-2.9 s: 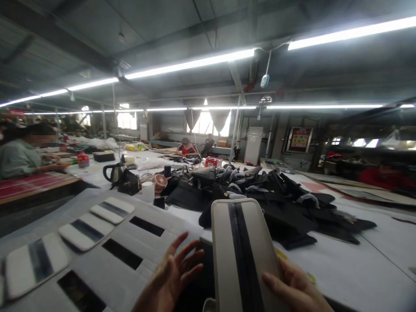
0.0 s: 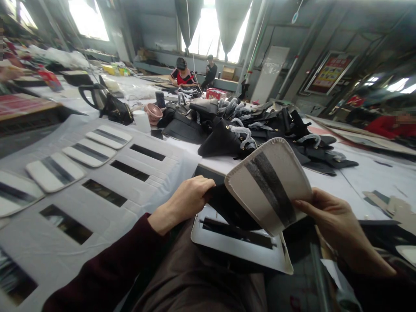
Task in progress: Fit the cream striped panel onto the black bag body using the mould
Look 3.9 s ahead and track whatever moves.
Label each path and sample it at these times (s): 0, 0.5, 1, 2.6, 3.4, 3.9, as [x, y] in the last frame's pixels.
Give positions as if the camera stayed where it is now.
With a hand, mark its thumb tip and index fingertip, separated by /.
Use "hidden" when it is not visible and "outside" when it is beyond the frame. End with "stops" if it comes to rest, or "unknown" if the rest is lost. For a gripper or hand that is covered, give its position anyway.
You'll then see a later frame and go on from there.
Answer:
cream panel with dark stripe: [269, 186] [258, 203] [254, 210] hidden [244, 239] [242, 232]
black bag body with cream lining: [237, 244] [237, 252] [240, 251] [234, 252] [227, 259] [230, 254]
left hand: [208, 193]/[213, 195] [210, 211]/[212, 212] [206, 222]/[210, 210] [192, 218]/[194, 223] stops
right hand: [293, 202]/[292, 199] [282, 211]/[284, 210] [272, 212]/[272, 208] unknown

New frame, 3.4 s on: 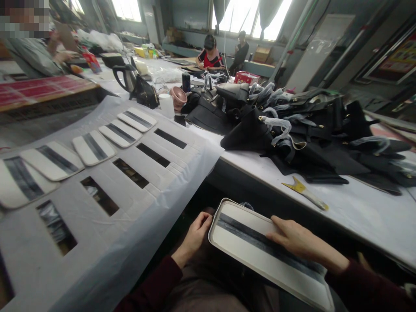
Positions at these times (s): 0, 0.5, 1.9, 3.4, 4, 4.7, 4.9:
black bag body with cream lining: [250, 276] [253, 271] [246, 267] [244, 263] stops
left hand: [211, 217]/[212, 222] [213, 216]/[213, 222] [211, 213]/[212, 214] [223, 214]/[214, 216] [223, 214]/[216, 221] [222, 217]/[215, 218] [222, 218]/[219, 224]
right hand: [269, 233]/[273, 232] [267, 232]/[264, 218] [242, 245]/[234, 224] [229, 236]/[224, 216] stops

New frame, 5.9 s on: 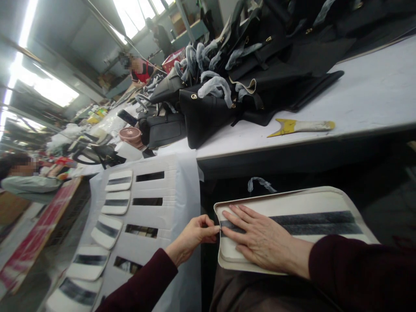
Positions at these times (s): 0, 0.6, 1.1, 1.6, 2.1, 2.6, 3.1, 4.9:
cream panel with dark stripe: [291, 226] [290, 227] [293, 227] [286, 227] [273, 234] [267, 237] [269, 236] [286, 223]
black bag body with cream lining: [266, 270] [264, 272] [266, 271] [231, 264] [219, 238] [214, 234] [269, 274] [276, 192]
left hand: [221, 228]/[211, 229] [220, 230]/[212, 232] [223, 229]/[213, 229] [222, 227]/[212, 228] [220, 230]/[213, 231] [217, 235]/[210, 214] [224, 235]/[240, 229] [352, 251]/[351, 234]
right hand: [237, 249]/[222, 229] [239, 247]/[223, 230] [235, 248]/[222, 228] [239, 243]/[218, 226] [238, 262]/[216, 228] [241, 219]/[231, 199] [244, 204]/[238, 194] unknown

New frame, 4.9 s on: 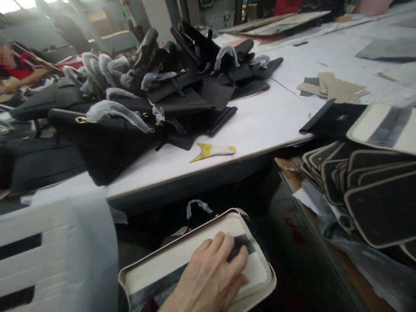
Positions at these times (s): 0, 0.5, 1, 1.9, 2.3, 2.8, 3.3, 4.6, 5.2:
cream panel with dark stripe: [195, 271] [194, 272] [188, 279] [185, 283] [190, 275] [188, 276] [185, 276] [181, 280] [183, 285]
black bag body with cream lining: [188, 231] [187, 231] [183, 233] [182, 235] [181, 231] [180, 231] [179, 234] stops
left hand: [245, 280]/[245, 259] [245, 271]/[244, 256] [245, 288]/[241, 265] [244, 283]/[237, 253] [240, 283]/[233, 247] [247, 280]/[232, 248] [243, 272]/[238, 245] [229, 248]/[241, 248] [232, 239]/[244, 237]

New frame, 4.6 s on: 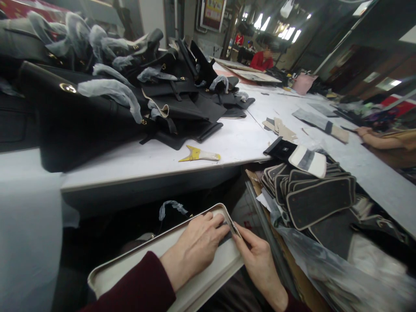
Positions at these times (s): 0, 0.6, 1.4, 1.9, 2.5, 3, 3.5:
cream panel with dark stripe: [172, 269] [176, 271] [177, 269] [174, 268] [172, 286] [174, 269] [174, 259]
black bag body with cream lining: [169, 227] [171, 227] [170, 225] [170, 227] [162, 229] [162, 227] [165, 220]
left hand: [218, 235]/[227, 234] [221, 226]/[231, 224] [221, 229]/[230, 226] [218, 231]/[225, 230] [214, 232]/[221, 233] [130, 250]/[134, 231] [152, 236]/[162, 227]
right hand: [235, 235]/[231, 222] [235, 238]/[231, 222] [230, 227]/[230, 227] [225, 228]/[226, 236] [222, 238]/[233, 234] [218, 234]/[211, 216] [186, 213]/[192, 220]

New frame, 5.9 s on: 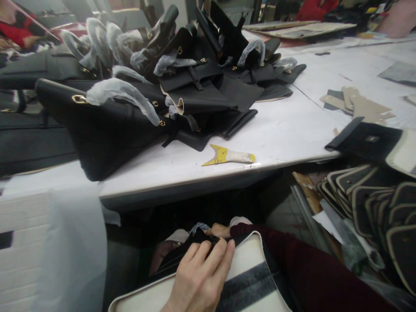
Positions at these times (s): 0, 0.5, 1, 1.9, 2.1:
cream panel with dark stripe: [218, 293] [219, 294] [207, 307] [209, 311] [207, 306]
black bag body with cream lining: [182, 253] [182, 253] [181, 258] outside outside
left hand: [218, 262]/[234, 244] [220, 260]/[234, 241] [223, 268]/[233, 244] [142, 283]/[155, 279] [142, 265]/[154, 268]

